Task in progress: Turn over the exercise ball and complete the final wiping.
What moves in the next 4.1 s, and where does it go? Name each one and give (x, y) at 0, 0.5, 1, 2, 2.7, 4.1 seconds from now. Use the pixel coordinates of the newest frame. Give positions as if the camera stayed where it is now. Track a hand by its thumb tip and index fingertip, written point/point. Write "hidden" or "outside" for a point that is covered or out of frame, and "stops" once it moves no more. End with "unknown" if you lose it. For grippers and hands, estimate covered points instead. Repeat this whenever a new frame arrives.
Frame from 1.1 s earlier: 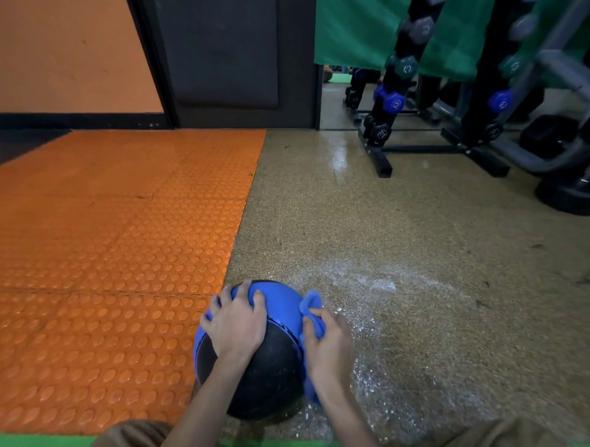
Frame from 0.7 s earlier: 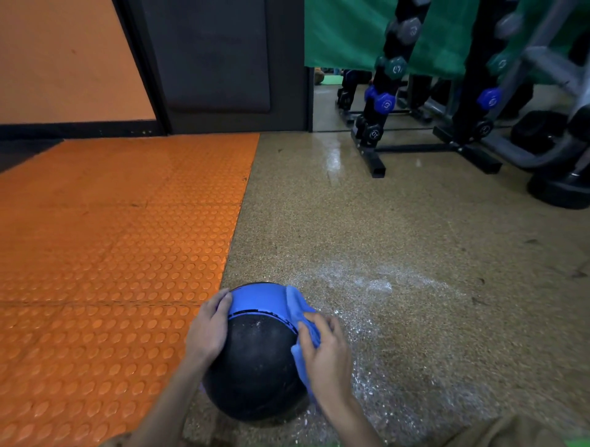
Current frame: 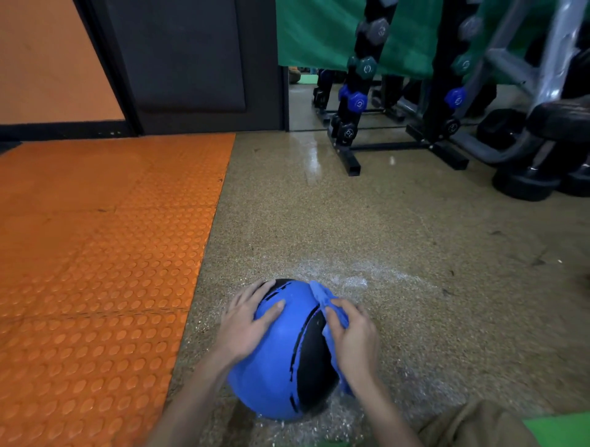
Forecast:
blue and black medicine ball: (284, 349) (293, 336) (292, 334) (299, 323) (295, 311) (289, 298)
blue cloth: (331, 318) (313, 313) (307, 312) (316, 302) (324, 272) (304, 267)
left hand: (283, 303)/(277, 279) (289, 288)/(279, 271) (284, 283)/(278, 268) (279, 284)/(273, 269) (255, 313)/(250, 297) (274, 250)/(259, 246)
right hand: (330, 308)/(330, 298) (314, 299)/(313, 291) (307, 298)/(306, 293) (308, 310)/(307, 301) (308, 250)/(307, 244) (295, 269)/(296, 264)

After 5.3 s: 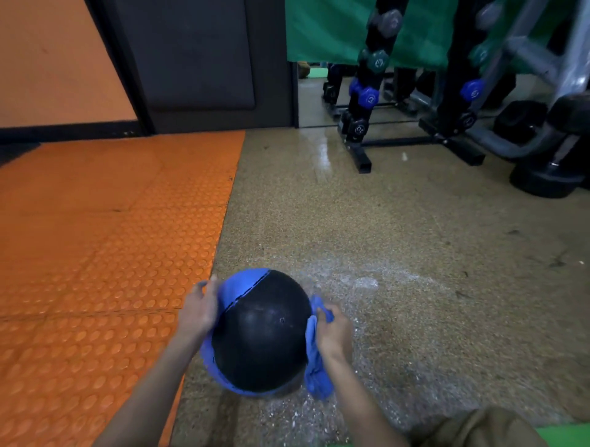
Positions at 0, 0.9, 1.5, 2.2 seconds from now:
blue and black medicine ball: (257, 332) (245, 350) (259, 351) (275, 351)
blue cloth: (317, 355) (292, 330) (336, 330) (382, 331)
left hand: (215, 275)/(211, 285) (222, 300)/(216, 290) (256, 302)/(246, 285) (294, 299)/(280, 277)
right hand: (320, 308)/(317, 310) (284, 288)/(284, 287) (329, 290)/(331, 286) (372, 293)/(372, 287)

